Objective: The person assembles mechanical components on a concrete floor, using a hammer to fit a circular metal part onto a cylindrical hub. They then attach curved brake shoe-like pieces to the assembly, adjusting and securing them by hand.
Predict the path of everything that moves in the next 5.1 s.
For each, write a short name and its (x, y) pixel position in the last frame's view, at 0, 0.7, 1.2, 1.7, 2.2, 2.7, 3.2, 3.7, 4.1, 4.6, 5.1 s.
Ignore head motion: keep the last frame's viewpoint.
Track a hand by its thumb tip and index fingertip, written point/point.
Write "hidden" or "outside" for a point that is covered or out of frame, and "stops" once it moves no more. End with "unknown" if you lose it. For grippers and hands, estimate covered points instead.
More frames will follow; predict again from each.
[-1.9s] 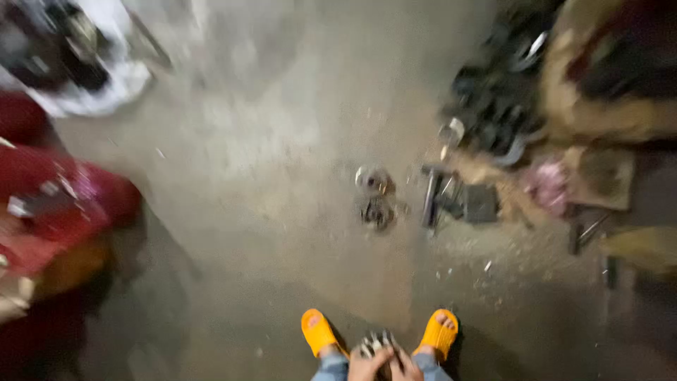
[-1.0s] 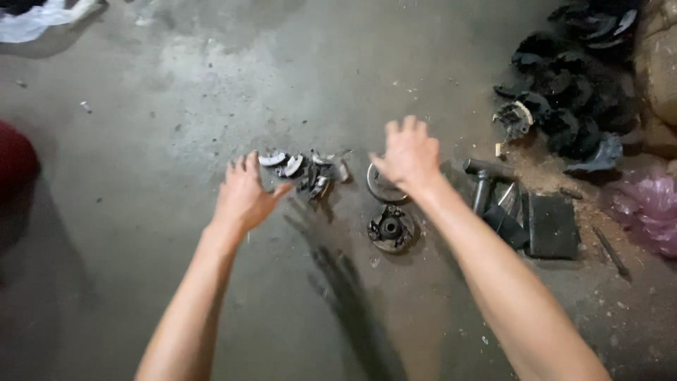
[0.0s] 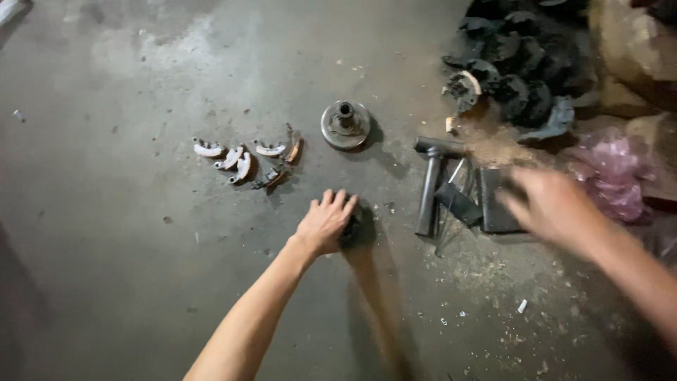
round clutch hub plate: (352, 223) (297, 245) (316, 240) (317, 237) (288, 275) (298, 283) (324, 248) (328, 253) (337, 266) (338, 255) (351, 259)
black-handled pick tool: (458, 204) (458, 204) (456, 202) (496, 221) (387, 300) (389, 303) (348, 266) (341, 255) (340, 245) (334, 234) (388, 242)
left hand: (336, 233)/(354, 194) (294, 273)/(300, 217) (255, 262)/(238, 228) (331, 266)/(300, 211) (313, 304)/(289, 238) (320, 314)/(298, 250) (333, 275)/(315, 222) (345, 268)/(313, 231) (331, 244)/(330, 238) (334, 245)/(332, 236) (340, 243)/(340, 243)
right hand: (506, 199)/(506, 180) (458, 228)/(473, 214) (447, 205)/(468, 193) (490, 227)/(527, 194) (392, 302)/(394, 284) (396, 308)/(396, 283) (355, 264)/(353, 255) (349, 257)/(351, 249) (367, 249)/(357, 244) (349, 244)/(349, 242) (394, 249)/(400, 250)

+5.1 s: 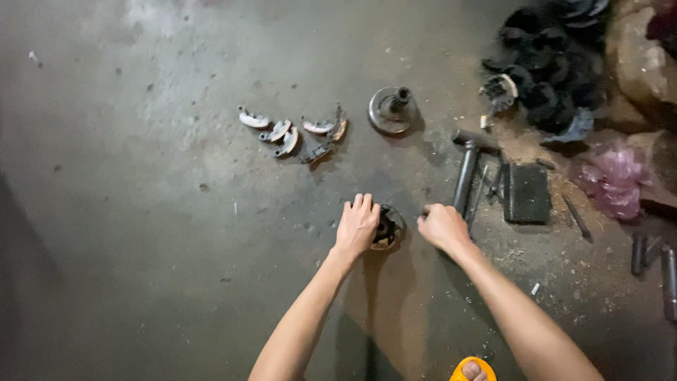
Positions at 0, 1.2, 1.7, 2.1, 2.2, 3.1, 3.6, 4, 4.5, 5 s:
black-handled pick tool: (424, 214) (400, 220) (398, 217) hidden hidden hidden hidden hidden (396, 206) (395, 212)
left hand: (372, 215)/(372, 215) (373, 246)/(360, 205) (388, 247)/(362, 205) (377, 219)/(378, 208) (378, 215)/(378, 211) (372, 195)/(374, 196) (373, 255)/(406, 216) (385, 247)/(358, 202) (383, 246)/(361, 202) (376, 206)/(373, 202)
right hand: (421, 222)/(423, 225) (402, 226)/(401, 218) (399, 222)/(397, 214) (411, 222)/(395, 219) (406, 224)/(390, 215) (427, 207)/(430, 215) (433, 207)/(429, 215) (433, 218)/(434, 214) (397, 210)/(395, 203) (400, 217)/(397, 209)

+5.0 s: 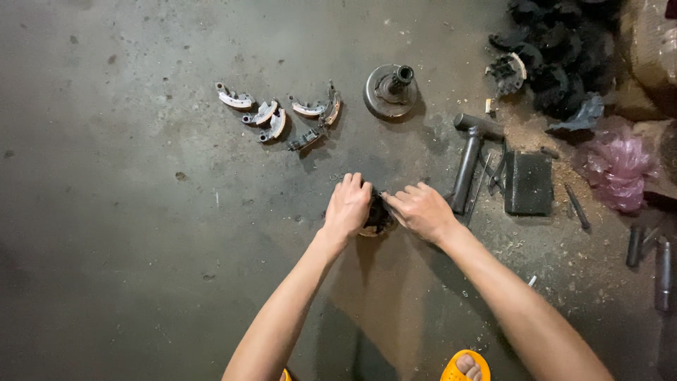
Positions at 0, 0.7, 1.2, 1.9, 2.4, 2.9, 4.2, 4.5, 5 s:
round clutch hub plate: (374, 215) (374, 216) (374, 209) (371, 215) (374, 207) (370, 219) (362, 207) stops
metal hammer: (469, 158) (469, 158) (469, 158) (469, 152) (427, 208) (396, 224) (407, 284) stops
black-handled pick tool: (388, 203) (392, 198) (394, 195) (451, 208) (493, 217) stops
left hand: (367, 196)/(364, 192) (365, 189)/(364, 188) (363, 185)/(368, 184) (321, 183)/(319, 171) (382, 232)/(361, 179) (386, 232)/(363, 179) (338, 214)/(335, 218) (312, 190)/(315, 185) (340, 214)/(323, 188)
right hand: (393, 208)/(390, 200) (396, 198)/(386, 198) (384, 201)/(384, 199) (453, 170)/(477, 157) (431, 229)/(433, 211) (401, 247)/(400, 223) (369, 182)/(371, 180) (362, 163)/(364, 160) (403, 213)/(407, 208)

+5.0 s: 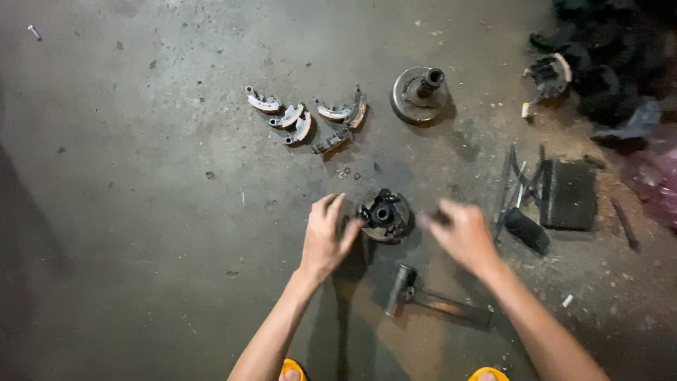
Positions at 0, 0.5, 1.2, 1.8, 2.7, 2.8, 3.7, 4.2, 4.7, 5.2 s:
round clutch hub plate: (384, 215) (380, 214) (380, 222) (384, 222) (389, 225) (387, 224) (376, 214) (379, 211) (372, 212) (370, 211)
metal hammer: (428, 300) (422, 284) (405, 239) (402, 238) (398, 241) (401, 242) (456, 198) stops
ring of worn clutch shoes: hidden hidden hidden hidden (405, 226) (404, 221) (265, 216) stops
left hand: (360, 221)/(344, 194) (393, 241)/(363, 194) (394, 251)/(365, 193) (395, 250)/(368, 197) (402, 259)/(376, 205) (398, 251)/(372, 200) (344, 228)/(339, 197) (377, 218)/(376, 210) (368, 222)/(369, 206) (370, 224)/(374, 214)
right hand: (426, 223)/(430, 217) (430, 311)/(426, 283) (407, 266)/(407, 236) (412, 268)/(410, 236) (409, 272)/(405, 241) (410, 273)/(408, 243) (397, 240)/(396, 225) (398, 243)/(390, 226) (381, 233)/(383, 225) (386, 235)/(392, 226)

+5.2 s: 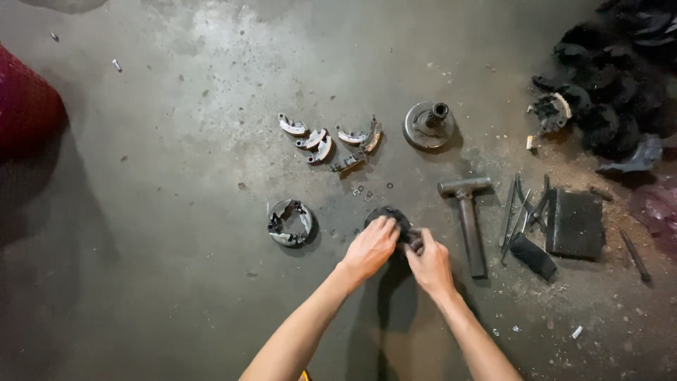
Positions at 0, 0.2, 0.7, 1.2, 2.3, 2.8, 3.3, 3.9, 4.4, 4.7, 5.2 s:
round clutch hub plate: (391, 225) (395, 230) (391, 223) (391, 223) (400, 223) (395, 213) (395, 213) (404, 217) (407, 221) (398, 215) (398, 215)
curved silver clutch shoe: (322, 151) (322, 151) (327, 142) (312, 176) hidden (363, 216) stops
curved silver clutch shoe: (312, 140) (312, 140) (312, 140) (312, 140) (312, 140) (321, 131) (366, 201) (428, 228) (413, 255) (409, 244) (416, 246)
curved dark clutch shoe: (349, 162) (349, 162) (349, 162) (349, 162) (349, 162) (349, 162) (349, 162) (349, 162) (349, 162) (349, 162) (367, 155)
left hand: (390, 236)/(395, 228) (387, 234)/(392, 222) (318, 162)/(315, 138) (309, 182)/(309, 185) (392, 229)/(396, 223) (316, 151)/(307, 132) (361, 211)/(360, 213) (402, 230)/(392, 212) (401, 228)/(403, 208) (300, 139)/(310, 109) (361, 173)/(352, 157)
right hand: (406, 249)/(412, 241) (406, 247)/(407, 245) (415, 265)/(420, 251) (405, 238)/(403, 225) (404, 258)/(411, 236) (417, 262)/(421, 243) (402, 231)/(398, 211) (423, 236)/(425, 215) (411, 262)/(416, 236) (413, 256)/(421, 238) (420, 256)/(420, 242)

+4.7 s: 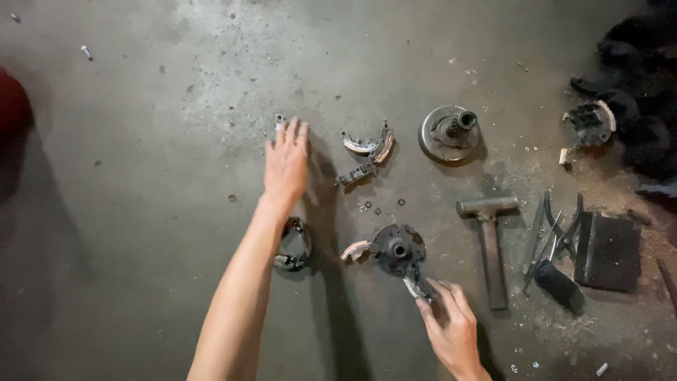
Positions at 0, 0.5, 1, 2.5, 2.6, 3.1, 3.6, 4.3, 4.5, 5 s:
round clutch hub plate: (399, 250) (399, 250) (419, 261) (405, 258) stops
curved silver clutch shoe: (281, 126) (289, 150) stops
curved dark clutch shoe: (355, 176) (368, 174) (431, 294) hidden hidden (441, 253) stops
left hand: (291, 159)/(302, 123) (360, 196)/(351, 177) (424, 287)/(425, 253) (359, 217)/(359, 211) (365, 211)/(364, 207) (370, 214)/(369, 207) (385, 258)/(381, 257) (382, 254)/(382, 252) (381, 253)/(382, 244) (369, 218)/(371, 211)
right hand: (419, 304)/(429, 282) (428, 307)/(427, 289) (434, 269)/(425, 283) (407, 210)/(408, 202) (406, 206)/(411, 201) (426, 237)/(427, 229) (421, 243)/(424, 238) (382, 219)/(387, 215) (385, 218)/(392, 213) (420, 292)/(420, 288)

